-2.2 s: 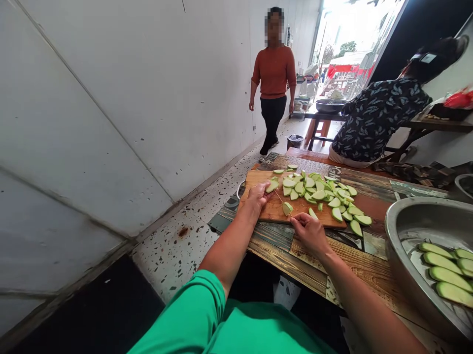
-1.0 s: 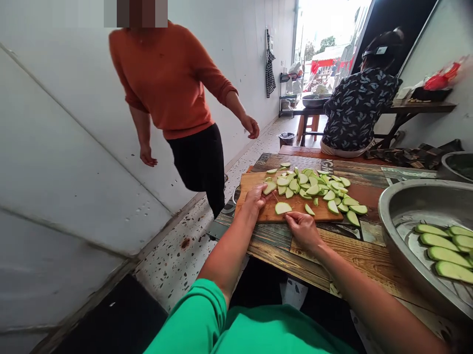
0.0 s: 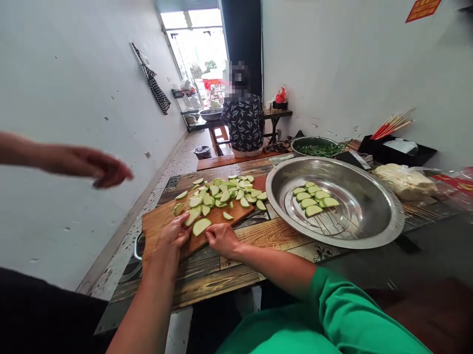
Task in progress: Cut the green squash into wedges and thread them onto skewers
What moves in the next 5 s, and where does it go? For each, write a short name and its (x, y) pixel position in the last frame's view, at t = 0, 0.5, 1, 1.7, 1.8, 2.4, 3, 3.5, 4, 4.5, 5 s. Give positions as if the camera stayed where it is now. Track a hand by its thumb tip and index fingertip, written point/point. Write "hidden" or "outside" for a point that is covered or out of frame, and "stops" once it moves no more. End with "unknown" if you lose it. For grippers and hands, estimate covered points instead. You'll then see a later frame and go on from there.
bamboo skewer with squash slices: (200, 225) (200, 225) (197, 224) (219, 200) (215, 203) (207, 212) (204, 215) (197, 227) stops
green squash wedge: (192, 216) (192, 217) (191, 218) (216, 192) (210, 195) (202, 206) (198, 208) (188, 222) stops
left hand: (189, 215)/(190, 210) (190, 216)/(190, 211) (193, 214)/(192, 211) (172, 210)/(166, 208) (178, 208)/(170, 205) (181, 209)/(177, 206) (175, 206)/(175, 205) (168, 208)/(166, 207) (162, 208)/(161, 209) stops
right hand: (207, 234)/(207, 242) (207, 233)/(207, 242) (206, 232)/(204, 239) (220, 209)/(218, 212) (216, 213)/(215, 216) (214, 222)/(212, 230) (212, 224)/(211, 232) (205, 235)/(205, 240) stops

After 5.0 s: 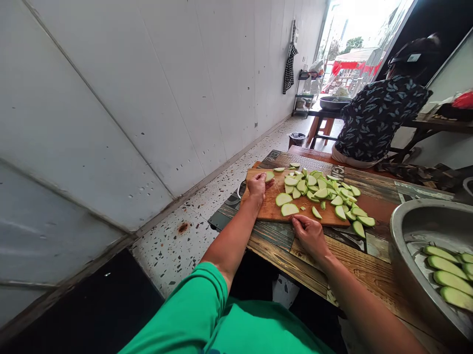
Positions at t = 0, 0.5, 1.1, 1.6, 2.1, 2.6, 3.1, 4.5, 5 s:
green squash wedge: (269, 176) (272, 178) (274, 180) (276, 176) (277, 176) (279, 178) (279, 181) stops
left hand: (267, 172)/(267, 173) (271, 173)/(270, 175) (275, 174)/(273, 177) (275, 172)/(275, 173) (276, 173)/(276, 173) (278, 173)/(278, 175) (278, 177)/(278, 179) stops

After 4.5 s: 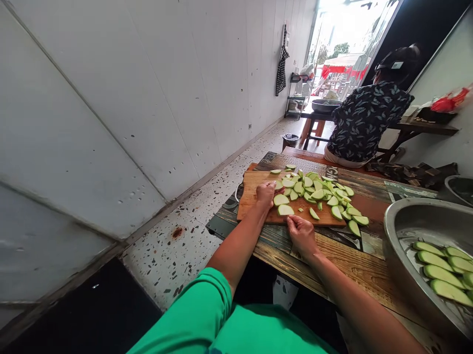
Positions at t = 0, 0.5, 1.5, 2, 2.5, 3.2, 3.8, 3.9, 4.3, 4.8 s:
bamboo skewer with squash slices: (285, 207) (285, 207) (286, 207) (286, 206) (288, 202) (287, 201) (288, 189) (284, 187) (291, 189) (296, 197)
green squash wedge: (281, 200) (282, 199) (282, 199) (283, 198) (285, 194) (283, 193) (286, 181) (282, 180) (289, 182) (294, 180)
green squash wedge: (278, 185) (279, 185) (281, 185) (282, 186) (281, 184) (280, 180) (283, 169) (278, 167) (287, 169) (291, 170)
right hand: (287, 216)/(284, 225) (287, 217)/(283, 224) (288, 217)/(284, 225) (289, 217)/(284, 222) (292, 215)/(287, 217) (291, 213)/(286, 218) (293, 209)/(287, 209) (291, 210)/(284, 210) (295, 210)/(288, 214) (297, 210)/(291, 215)

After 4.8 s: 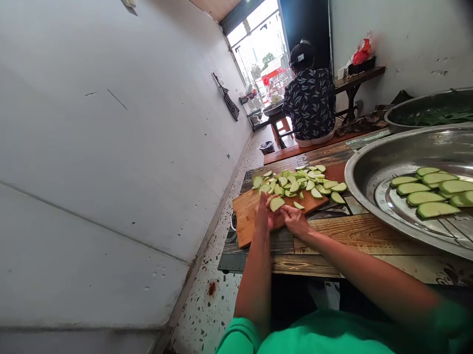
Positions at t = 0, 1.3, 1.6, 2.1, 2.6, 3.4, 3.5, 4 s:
bamboo skewer with squash slices: (274, 201) (268, 212) (269, 211) (269, 210) (299, 174) (311, 170) (309, 170) (307, 170)
green squash wedge: (265, 188) (262, 209) (263, 209) (264, 207) (297, 169) (309, 164) (307, 165) (305, 166)
green squash wedge: (257, 182) (247, 196) (247, 195) (253, 196) (294, 158) (306, 155) (305, 156) (302, 157)
left hand: (263, 192)/(269, 193) (245, 192)/(248, 192) (245, 191)/(249, 191) (252, 191)/(257, 191) (266, 193)/(265, 193) (289, 195)/(286, 189) (291, 199)/(289, 192) (290, 198)/(291, 195)
right hand: (280, 210)/(279, 217) (276, 221)/(275, 227) (277, 219)/(276, 226) (277, 218)/(275, 225) (297, 187)/(298, 193) (308, 178)/(309, 184) stops

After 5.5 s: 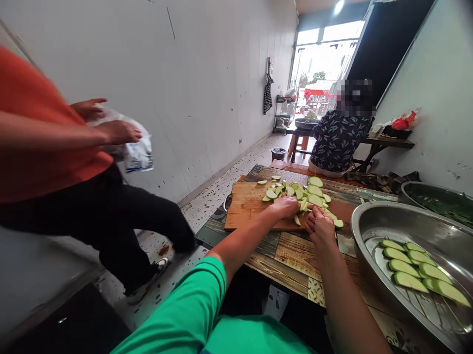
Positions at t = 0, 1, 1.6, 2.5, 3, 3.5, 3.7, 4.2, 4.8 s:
bamboo skewer with squash slices: (316, 195) hidden (267, 211) stops
green squash wedge: (315, 191) hidden (265, 208) stops
green squash wedge: (316, 182) hidden (260, 199) stops
green squash wedge: hidden (260, 181) (249, 185) (249, 185) (250, 185) stops
left hand: (295, 210)/(294, 212) (260, 182)/(260, 181) (247, 185)/(246, 185) (246, 184)/(246, 184) (248, 183)/(247, 183) stops

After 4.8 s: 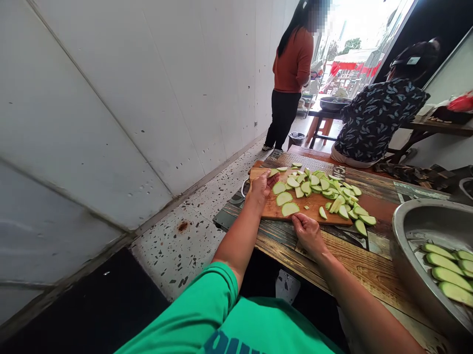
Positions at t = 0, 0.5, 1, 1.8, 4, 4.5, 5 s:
bamboo skewer with squash slices: (285, 201) (287, 200) (288, 198) (295, 191) (455, 279) stops
green squash wedge: (284, 199) (285, 198) (287, 196) (302, 192) hidden hidden hidden
green squash wedge: (279, 188) (281, 187) (283, 185) (298, 182) hidden hidden hidden
green squash wedge: (273, 173) (276, 174) (280, 176) (294, 174) hidden hidden hidden
left hand: (271, 170)/(270, 170) (273, 171)/(274, 171) (278, 173)/(277, 173) (275, 177)/(278, 176) (282, 179)/(282, 174) (346, 350)/(332, 270) unknown
right hand: (292, 216)/(287, 222) (292, 215)/(288, 222) (293, 214)/(289, 221) (314, 213)/(306, 218) unknown

